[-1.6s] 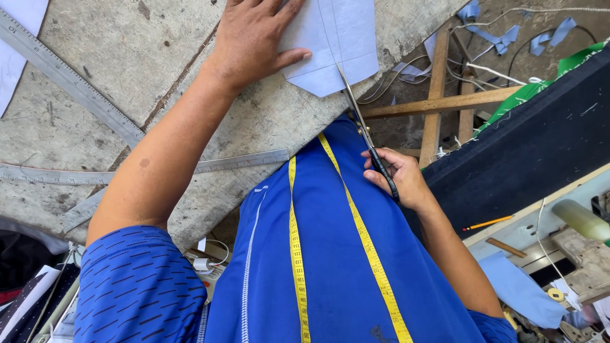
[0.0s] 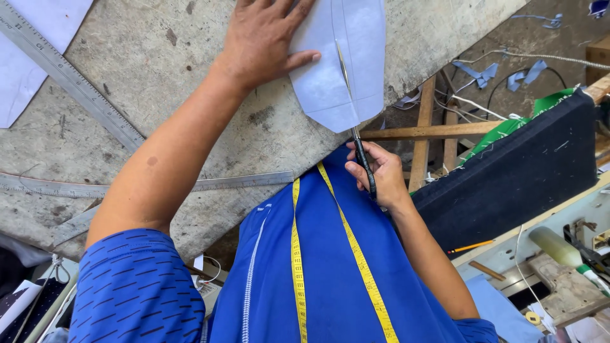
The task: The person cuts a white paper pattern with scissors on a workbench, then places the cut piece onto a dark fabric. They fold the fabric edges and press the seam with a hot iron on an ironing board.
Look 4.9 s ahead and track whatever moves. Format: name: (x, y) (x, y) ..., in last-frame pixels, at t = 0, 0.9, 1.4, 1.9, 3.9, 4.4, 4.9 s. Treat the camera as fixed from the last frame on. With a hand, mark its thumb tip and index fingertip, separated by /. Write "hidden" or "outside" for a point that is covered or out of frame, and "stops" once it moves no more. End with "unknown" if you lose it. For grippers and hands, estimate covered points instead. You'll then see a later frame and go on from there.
black-handled scissors: (354, 119) (353, 108) (357, 114) (358, 112) (350, 49) (339, 25) (331, 4)
white collar pattern piece: (319, 62) (318, 54) (313, 55) (315, 56) hidden hidden outside
left hand: (322, 56)/outside (325, 84)/(318, 5) (311, 26)/outside (314, 28)/outside unknown
right hand: (347, 163)/(348, 146) (341, 155)/(343, 137) (348, 159)/(348, 145) (349, 159)/(348, 147) (339, 103)/(346, 104) (336, 81)/(336, 61) (327, 55)/(327, 41)

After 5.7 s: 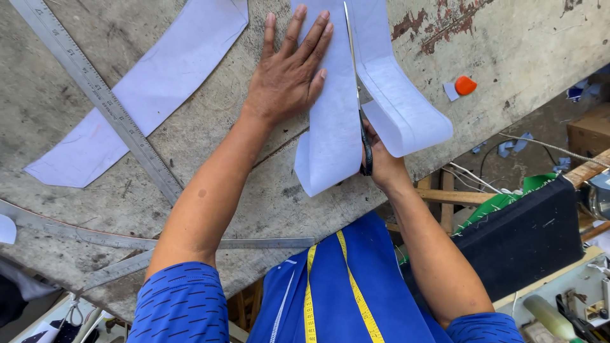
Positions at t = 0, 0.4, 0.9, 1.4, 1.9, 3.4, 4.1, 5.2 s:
black-handled scissors: (358, 92) (358, 80) (356, 61) (356, 49) (366, 140) (364, 152) (354, 151) (324, 33)
white collar pattern piece: (335, 95) (335, 93) (330, 78) (330, 76) (306, 131) (253, 204) (252, 205) (251, 176)
white paper offcut strip: (389, 81) (389, 81) (389, 81) (389, 81) (369, 128) (347, 137) (347, 137) (363, 11)
left hand: (328, 69)/(333, 24) (326, 69)/(333, 26) (323, 71)/(331, 25) (323, 72)/(332, 25) (308, 131)/(310, 107) (269, 174)/(283, 160) (271, 172)/(283, 158) (242, 207)/(213, 186)
right hand: (351, 136)/(352, 118) (353, 120)/(346, 107) (348, 99)/(342, 93) (344, 86)/(339, 84) (375, 179)/(360, 174) (383, 194)/(376, 176) (363, 191)/(359, 168) (320, 81)/(340, 23)

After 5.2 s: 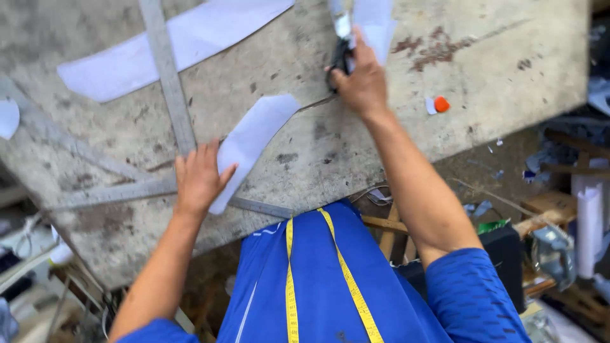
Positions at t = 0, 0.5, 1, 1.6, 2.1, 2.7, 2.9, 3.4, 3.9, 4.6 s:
black-handled scissors: (341, 36) (429, 221) outside outside stops
white collar pattern piece: (250, 143) (340, 181) (475, 96) (451, 296) outside (448, 303) (435, 297) (446, 302) (442, 299) (442, 299)
left hand: (235, 165)/(216, 139) (336, 162)/(340, 163) (507, 109)/(520, 100) (463, 293)/(467, 293) outside (493, 279)/(490, 274) (482, 278)/(484, 271) (448, 298)/(455, 308) (481, 291)/(493, 291) (498, 319)/(512, 326)
right hand: (331, 69)/(356, 27) (406, 247)/(437, 239) outside outside outside/(458, 341) (412, 333)/(407, 334) (377, 337)/(367, 339) (445, 307)/(437, 316) (405, 330)/(399, 333) outside

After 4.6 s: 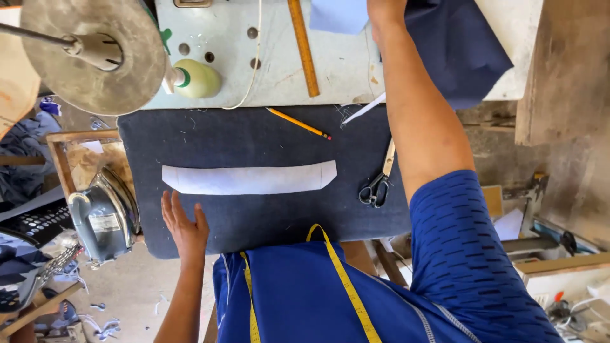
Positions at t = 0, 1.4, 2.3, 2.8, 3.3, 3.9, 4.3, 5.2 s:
white collar pattern piece: (250, 180) (250, 180) (250, 180) (250, 180) (263, 200) (399, 310) (265, 254) (289, 255)
light blue fabric piece: (338, 15) (240, 217) (224, 169) (240, 170) (239, 167) (236, 174) (226, 237) (105, 295)
left hand: (197, 206)/(175, 192) (170, 226)/(176, 225) (120, 190)/(130, 192) (158, 196)/(166, 198) (156, 191)/(165, 195) (144, 194)/(155, 199) (179, 250)/(188, 246) (113, 261)/(126, 257)
right hand: (351, 78)/(356, 55) (332, 210)/(346, 204) (350, 162)/(361, 153) (320, 189)/(335, 189) (321, 196)/(330, 192) (461, 257)/(463, 241) (264, 206)/(237, 214) (251, 207)/(247, 204)

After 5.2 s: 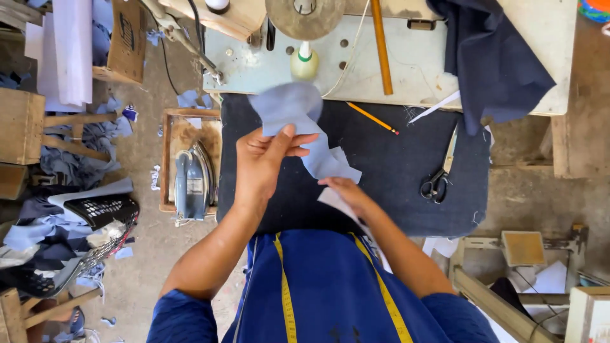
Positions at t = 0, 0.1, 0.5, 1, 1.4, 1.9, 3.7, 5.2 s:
white collar pattern piece: (357, 224) (337, 205) (368, 234) (381, 217) (438, 206) (429, 232) (420, 141) (344, 171)
light blue fabric piece: (303, 129) (312, 136) (285, 146) (277, 149) (337, 103) (333, 158) (339, 162) (339, 162)
left hand: (291, 125)/(299, 125) (283, 122)/(292, 123) (230, 133)/(237, 134) (197, 132)/(205, 135) (221, 88)/(231, 100) (247, 180)/(251, 184) (366, 169)/(360, 174) (271, 167)/(266, 167)
right hand: (328, 174)/(322, 174) (320, 176)/(317, 177) (363, 181)/(365, 182) (364, 177)/(367, 172) (469, 135)/(466, 138) (424, 188)/(430, 184) (493, 88)/(487, 102) (412, 168)/(415, 168)

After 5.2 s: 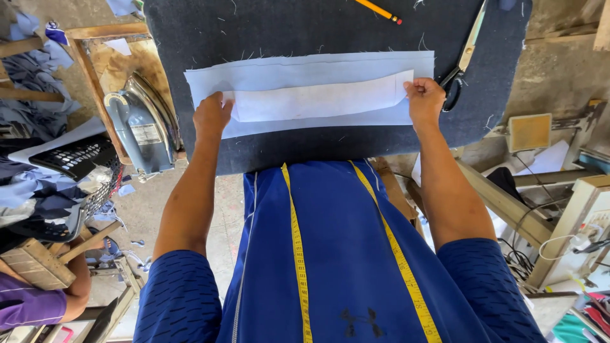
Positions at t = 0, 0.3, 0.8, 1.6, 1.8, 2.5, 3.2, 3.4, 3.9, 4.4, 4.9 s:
blue and chrome clothes iron: (143, 129) (143, 129) (143, 129) (143, 129) (143, 129) (143, 129) (143, 129) (148, 114) (149, 126) (248, 102) (241, 96)
left hand: (229, 102)/(224, 103) (225, 103)/(220, 103) (224, 102)/(221, 105) (223, 103)/(219, 107) (222, 100)/(215, 97) (278, 123)/(271, 98) (168, 102)/(136, 87) (150, 95)/(113, 74) (147, 119)/(123, 98) (275, 116)/(268, 91) (266, 113)/(259, 87)
right hand: (406, 83)/(410, 82) (410, 84)/(412, 84) (408, 85)/(411, 84) (320, 114)/(331, 86) (319, 112)/(332, 83) (320, 110)/(332, 79) (320, 111)/(333, 80) (320, 110)/(334, 78) (319, 111)/(334, 82) (319, 111)/(333, 83) (336, 105)/(349, 79)

